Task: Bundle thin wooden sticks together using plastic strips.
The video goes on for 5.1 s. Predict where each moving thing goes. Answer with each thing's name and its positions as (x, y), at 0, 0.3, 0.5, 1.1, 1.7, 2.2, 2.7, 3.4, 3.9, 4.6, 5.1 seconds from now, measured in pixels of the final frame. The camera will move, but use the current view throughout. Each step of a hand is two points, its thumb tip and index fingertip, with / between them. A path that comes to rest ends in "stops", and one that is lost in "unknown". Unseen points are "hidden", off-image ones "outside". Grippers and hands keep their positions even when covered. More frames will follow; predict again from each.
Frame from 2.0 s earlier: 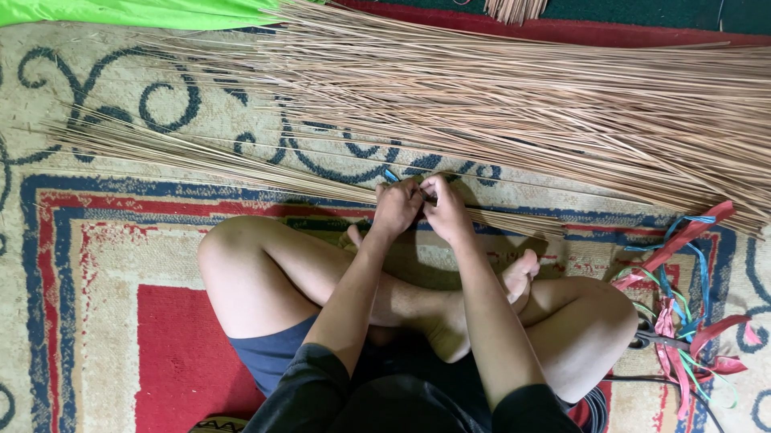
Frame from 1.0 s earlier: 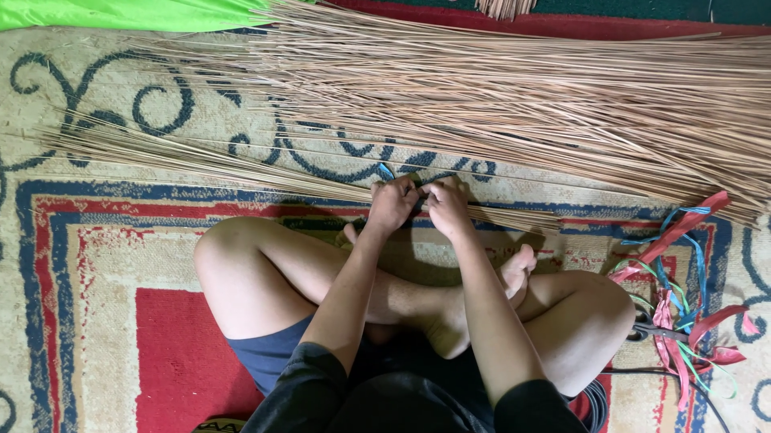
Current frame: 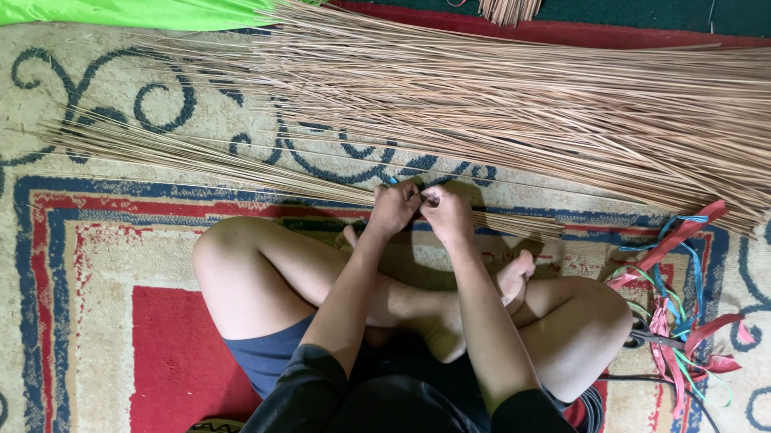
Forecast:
blue plastic strip: (393, 180) (426, 201) (430, 198) (433, 209) (418, 217) (419, 216) (421, 218) (422, 209) (420, 214) (422, 213) (433, 211)
left hand: (415, 197)/(413, 200) (416, 197)/(413, 197) (416, 195)/(413, 195) (412, 191)/(410, 192) (413, 190)/(410, 193) (411, 187)/(410, 191) (412, 187)/(409, 193) (407, 178)/(418, 195) (401, 167)/(404, 182) (406, 172)/(405, 185) (393, 206)/(379, 187)
right hand: (425, 203)/(422, 195) (426, 206)/(427, 204) (435, 200)/(430, 202) (443, 215)/(437, 219) (427, 225)/(417, 233) (435, 216)/(431, 223) (444, 218)/(437, 225) (467, 221)/(454, 224) (462, 226)/(452, 226) (450, 223)/(451, 227) (463, 210)/(479, 206)

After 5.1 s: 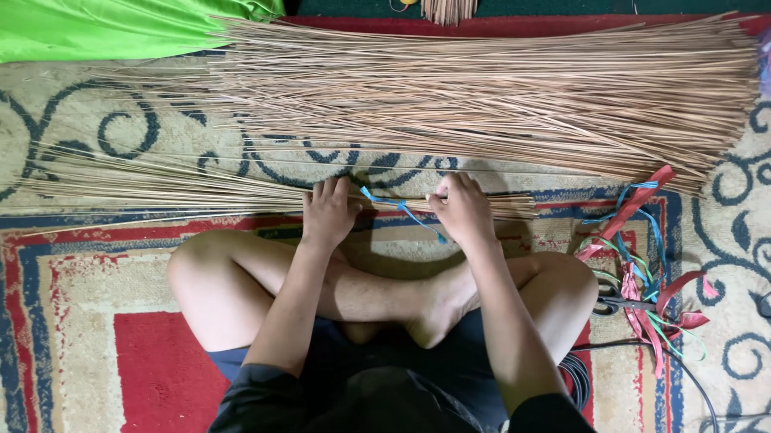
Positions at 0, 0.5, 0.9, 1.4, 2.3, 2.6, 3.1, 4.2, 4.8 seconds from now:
small bundle of thin wooden sticks: (295, 198) (287, 202) (283, 194) (275, 213) (328, 216) (329, 215) (331, 211) (324, 209) (319, 237)
blue plastic strip: (400, 206) (400, 209) (394, 198) (400, 215) (409, 215) (406, 218) (372, 237) stops
left hand: (361, 205)/(346, 188) (345, 205)/(341, 198) (335, 201)/(336, 192) (345, 218)/(342, 214) (402, 189)/(405, 200) (384, 169)/(398, 204) (452, 198)/(452, 204) (463, 200)/(449, 210) (487, 239)/(474, 218)
right hand: (428, 200)/(442, 195) (438, 220)/(445, 191) (441, 203)/(446, 190) (503, 203)/(515, 213) (530, 195)/(532, 215) (532, 196)/(533, 214) (532, 193)/(532, 211) (531, 195)/(529, 216) (515, 247)/(544, 202)

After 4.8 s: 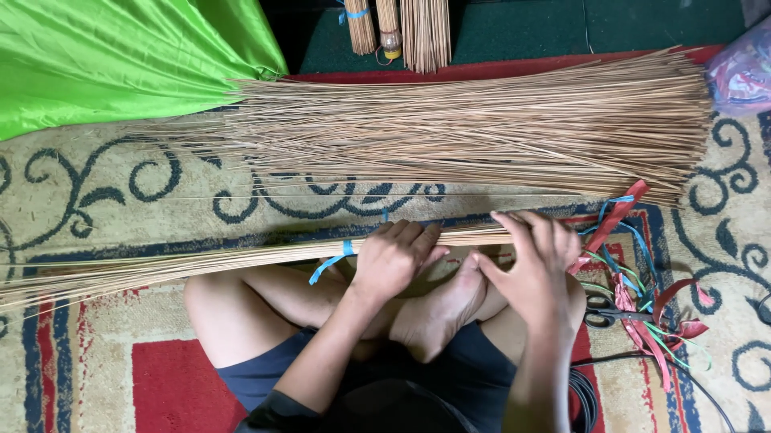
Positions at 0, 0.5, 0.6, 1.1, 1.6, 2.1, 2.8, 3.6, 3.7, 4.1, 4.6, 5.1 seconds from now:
small bundle of thin wooden sticks: (295, 253) (298, 259) (298, 258) (332, 257) (317, 248) (302, 254) (318, 250) (322, 255) (319, 255) stops
blue plastic strip: (346, 249) (336, 261) (342, 258) (389, 256) (388, 252) (356, 254) (365, 248) stops
left hand: (446, 249)/(436, 233) (443, 277)/(430, 248) (447, 274)/(432, 244) (387, 273)/(374, 222) (336, 236)/(325, 254) (333, 254)/(324, 251) (344, 252)/(337, 241) (492, 257)/(483, 253) (488, 251)/(479, 254) (486, 246)/(474, 253) stops
right hand: (480, 258)/(497, 215) (563, 234)/(530, 239) (577, 238)/(550, 232) (609, 247)/(597, 249) (682, 263)/(614, 209) (598, 250)/(527, 209) (540, 255)/(566, 221) (549, 266)/(554, 244) (556, 267)/(561, 242) (546, 257)/(551, 253) (543, 255)/(551, 248) (537, 257)/(548, 251)

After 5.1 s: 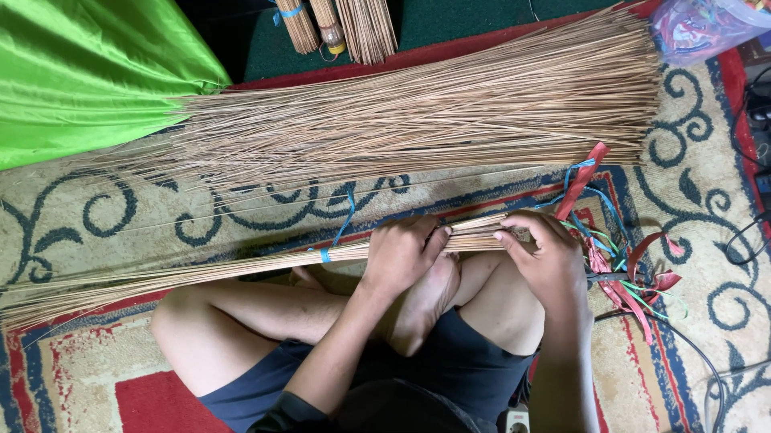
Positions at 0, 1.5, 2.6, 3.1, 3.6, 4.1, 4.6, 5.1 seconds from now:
small bundle of thin wooden sticks: (275, 262) (277, 265) (269, 254) (263, 252) (259, 256) (268, 266) stops
blue plastic strip: (325, 255) (329, 258) (283, 262) (275, 264) (311, 287) (344, 307) stops
left hand: (445, 231)/(434, 232) (452, 242)/(441, 239) (365, 250)/(358, 251) (349, 243)/(348, 255) (365, 246)/(361, 249) (374, 262)/(360, 248) stops
right hand: (496, 232)/(505, 225) (547, 230)/(484, 183) (540, 216)/(490, 220) (538, 233)/(494, 182) (537, 214)/(493, 243) (519, 228)/(494, 227) (506, 241)/(505, 233) (501, 242)/(501, 232)

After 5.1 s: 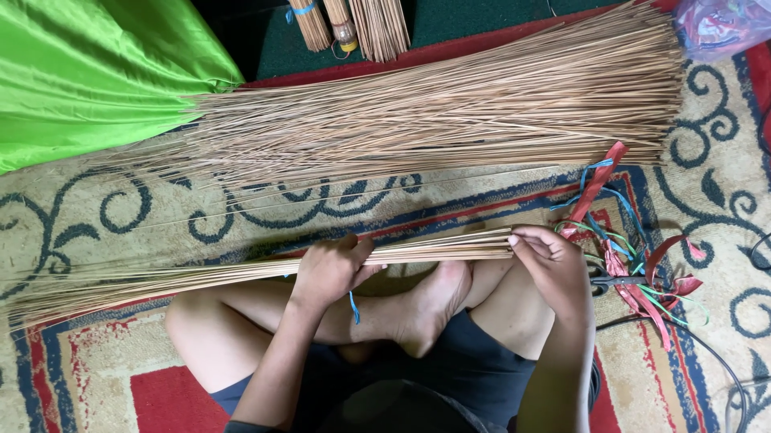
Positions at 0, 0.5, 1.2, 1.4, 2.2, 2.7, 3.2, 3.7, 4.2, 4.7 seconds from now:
right hand: (512, 242)/(512, 233) (509, 252)/(509, 244) (508, 251)/(506, 245) (516, 245)/(511, 238) (508, 241)/(513, 245) (508, 240)/(507, 243) (515, 242)/(505, 252) (512, 251)/(504, 257) stops

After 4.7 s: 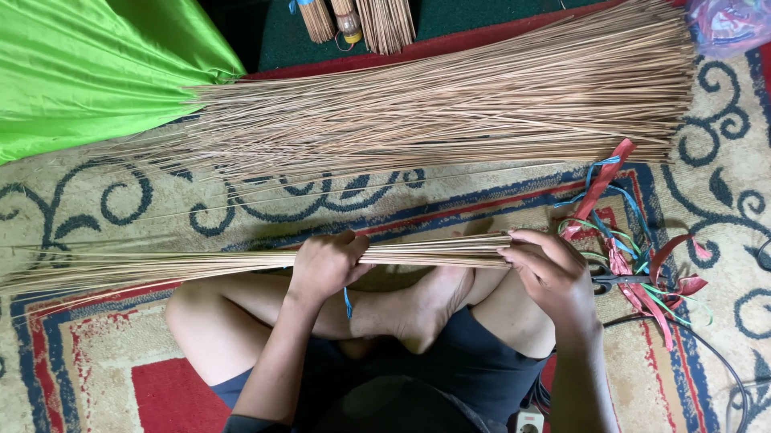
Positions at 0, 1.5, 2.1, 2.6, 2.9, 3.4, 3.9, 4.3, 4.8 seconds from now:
small bundle of thin wooden sticks: (271, 259) (275, 259) (270, 261) (272, 258) (275, 257) (276, 256) (279, 253) (282, 253) (298, 257)
blue plastic strip: (348, 303) (351, 302) (348, 301) (348, 301) (351, 300) (350, 299) (355, 290) (316, 232) (367, 249)
left hand: (374, 262)/(359, 251) (375, 262)/(361, 251) (375, 265)/(361, 252) (371, 263)/(360, 250) (372, 259)/(360, 250) (372, 258)/(359, 250) (376, 254)/(359, 243) (390, 265)/(384, 229) (347, 261)/(328, 226)
right hand: (513, 250)/(503, 256) (510, 248)/(509, 250) (503, 252)/(500, 249) (501, 252)/(499, 249) (509, 251)/(508, 252) (510, 254)/(509, 253) (544, 249)/(545, 213) (535, 216)/(523, 206) (575, 216)/(575, 206)

